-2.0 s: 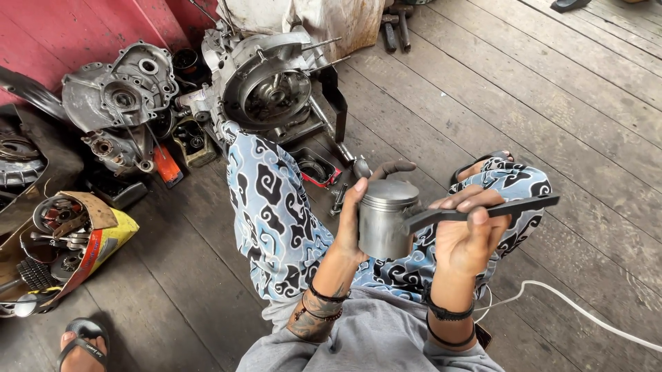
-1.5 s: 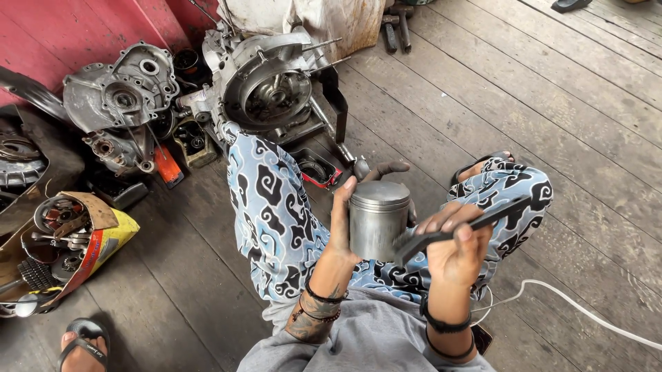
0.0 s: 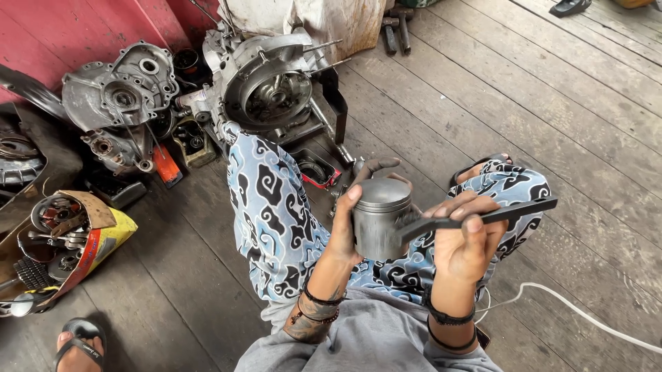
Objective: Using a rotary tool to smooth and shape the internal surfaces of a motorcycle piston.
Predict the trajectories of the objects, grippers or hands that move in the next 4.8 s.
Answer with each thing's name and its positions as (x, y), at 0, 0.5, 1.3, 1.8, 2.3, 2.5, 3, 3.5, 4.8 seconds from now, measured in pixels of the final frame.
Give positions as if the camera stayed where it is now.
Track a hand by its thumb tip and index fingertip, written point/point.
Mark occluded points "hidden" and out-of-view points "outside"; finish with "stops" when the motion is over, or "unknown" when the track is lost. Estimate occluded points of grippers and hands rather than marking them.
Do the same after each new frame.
silver metal piston: (382, 218) (378, 211) (385, 211) (387, 208) (394, 211) (386, 210) (381, 210) (382, 209) (377, 207)
black-handled wire brush: (476, 218) (462, 240) (466, 248) (474, 242) (482, 234) (474, 246) (506, 227) (506, 231) (477, 244)
left hand: (354, 187)/(392, 159) (355, 182)/(380, 155) (371, 184)/(387, 158) (370, 183)/(379, 153) (376, 188)/(388, 155) (363, 183)/(378, 154) (364, 193)/(371, 156) (369, 196)/(371, 158) (357, 193)/(369, 159)
right hand: (480, 220)/(463, 216) (452, 241)/(440, 241) (446, 249)/(439, 248) (454, 242)/(441, 238) (464, 233)/(450, 227) (454, 246)/(442, 246) (494, 224)/(478, 222) (485, 225)/(476, 222) (451, 243)/(439, 242)

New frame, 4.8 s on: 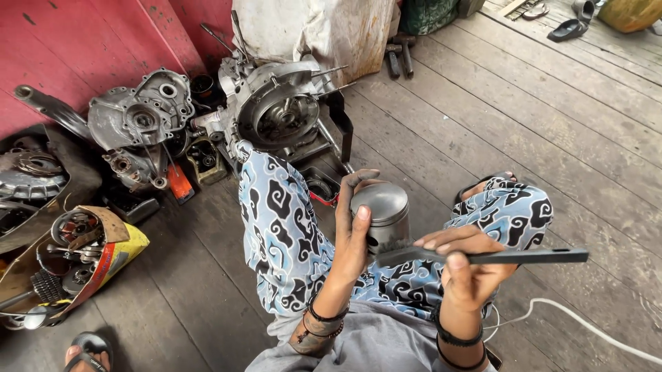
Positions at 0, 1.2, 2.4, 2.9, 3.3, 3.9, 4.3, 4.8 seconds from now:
silver metal piston: (383, 219) (376, 231) (380, 229) (383, 234) (383, 235) (382, 238) (383, 234) (387, 236)
black-handled wire brush: (481, 256) (476, 247) (476, 255) (471, 255) (477, 240) (454, 267) (477, 244) (482, 234)
left hand: (363, 205)/(375, 174) (344, 208)/(374, 177) (348, 212)/(374, 178) (354, 218)/(382, 183) (356, 218)/(383, 183) (358, 224)/(383, 186) (358, 219)/(385, 182) (365, 219)/(397, 186)
right hand: (455, 254)/(444, 254) (470, 246)/(454, 250) (462, 253)/(452, 253) (458, 259)/(444, 253) (476, 243)/(459, 238) (441, 276)/(427, 269) (470, 248)/(456, 246) (482, 234)/(461, 235)

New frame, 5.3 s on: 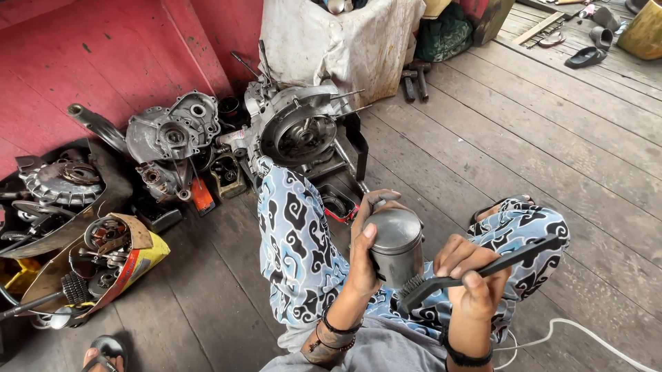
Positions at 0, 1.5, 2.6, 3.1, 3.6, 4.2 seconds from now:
black-handled wire brush: (481, 272) (488, 271) (500, 272) (480, 284) (508, 259) (518, 249)
left hand: (374, 230)/(397, 194) (376, 218)/(391, 193) (374, 222)/(388, 194) (371, 220)/(386, 193) (375, 218)/(402, 200) (381, 220)/(410, 202)
right hand: (467, 274)/(459, 274) (460, 273)/(448, 269) (472, 272)/(458, 268) (441, 286)/(437, 284) (474, 270)/(467, 266) (481, 267)/(474, 263)

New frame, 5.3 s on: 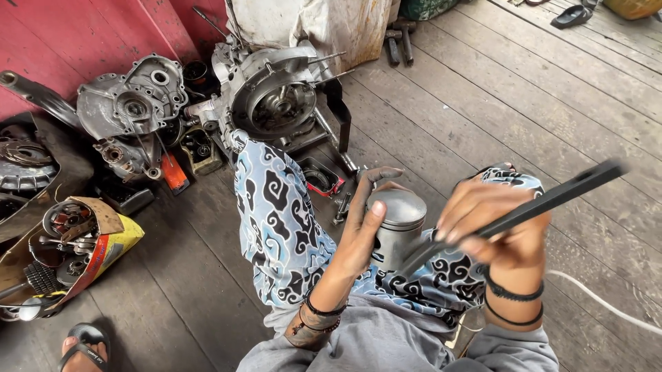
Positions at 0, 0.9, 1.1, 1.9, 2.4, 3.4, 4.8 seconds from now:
black-handled wire brush: (512, 218) (491, 232) (506, 209) (521, 214) (503, 233) (498, 240) (489, 243)
left hand: (384, 204)/(398, 171) (398, 213)/(399, 177) (393, 205)/(405, 176) (395, 214)/(399, 175) (396, 212)/(399, 176) (385, 211)/(398, 176) (352, 217)/(407, 172)
right hand: (457, 245)/(454, 238) (438, 265)/(442, 257) (462, 234)/(454, 233) (478, 231)/(470, 226) (457, 255)/(456, 250) (465, 259)/(458, 251) (501, 243)/(479, 241)

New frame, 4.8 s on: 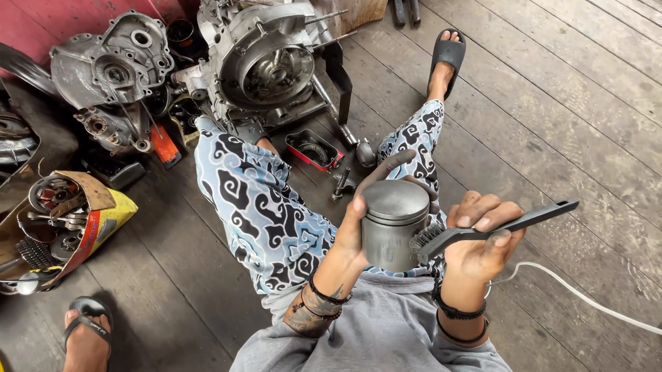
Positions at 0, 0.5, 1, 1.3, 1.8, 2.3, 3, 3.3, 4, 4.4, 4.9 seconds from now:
silver metal piston: (394, 224) (396, 221) (403, 234) (399, 227) (400, 223) (406, 232) (412, 233) (409, 240) (407, 236) (414, 233) (416, 230)
black-handled wire brush: (496, 230) (503, 224) (520, 230) (500, 242) (501, 252) (523, 245) (504, 263) (520, 244) (523, 245) (530, 247) (533, 240)
left hand: (352, 203)/(412, 152) (379, 206)/(407, 153) (385, 221)/(417, 160) (370, 208)/(394, 153) (388, 217)/(386, 155) (391, 229)/(430, 192) (383, 208)/(425, 175) (383, 216)/(430, 184) (380, 214)/(417, 173) (382, 207)/(421, 167) (383, 200)/(415, 161)
right hand: (510, 232)/(485, 228) (514, 228)/(492, 219) (538, 236)/(510, 225) (512, 247)/(489, 237) (505, 260)/(486, 246) (538, 254)/(516, 239) (514, 270)/(492, 258) (539, 245)/(515, 240) (540, 245)/(516, 238) (548, 250)/(520, 240) (547, 243)/(523, 235)

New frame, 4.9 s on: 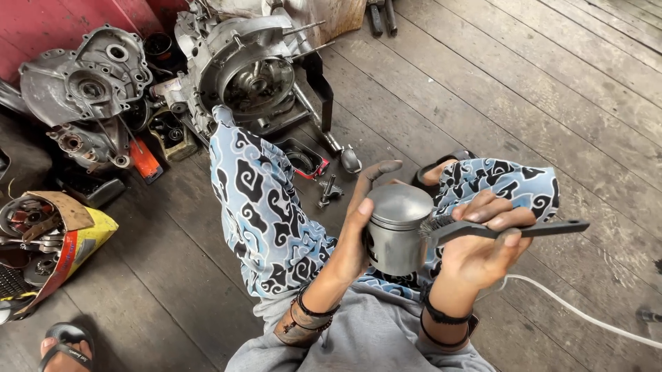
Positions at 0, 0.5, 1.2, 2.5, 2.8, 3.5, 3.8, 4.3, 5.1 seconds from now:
silver metal piston: (398, 228) (397, 229) (389, 231) (396, 226) (404, 240) (410, 243) (412, 244) (414, 243) (423, 259)
black-handled wire brush: (509, 231) (505, 230) (499, 232) (500, 243) (526, 238) (516, 240) (523, 224) (525, 238) (520, 214)
left hand: (364, 200)/(394, 160) (369, 203)/(406, 164) (357, 207)/(397, 172) (375, 232)/(389, 161) (434, 294)/(382, 169) (421, 254)/(410, 195) (418, 258)/(421, 199) (421, 250)/(429, 191) (435, 299)/(436, 188)
right hand: (522, 234)/(499, 228) (522, 232)/(497, 228) (512, 231)/(491, 228) (513, 244)/(489, 239) (541, 237)/(521, 236) (505, 238)/(495, 238) (512, 222)/(500, 225) (487, 242)/(480, 243) (484, 234)/(479, 238)

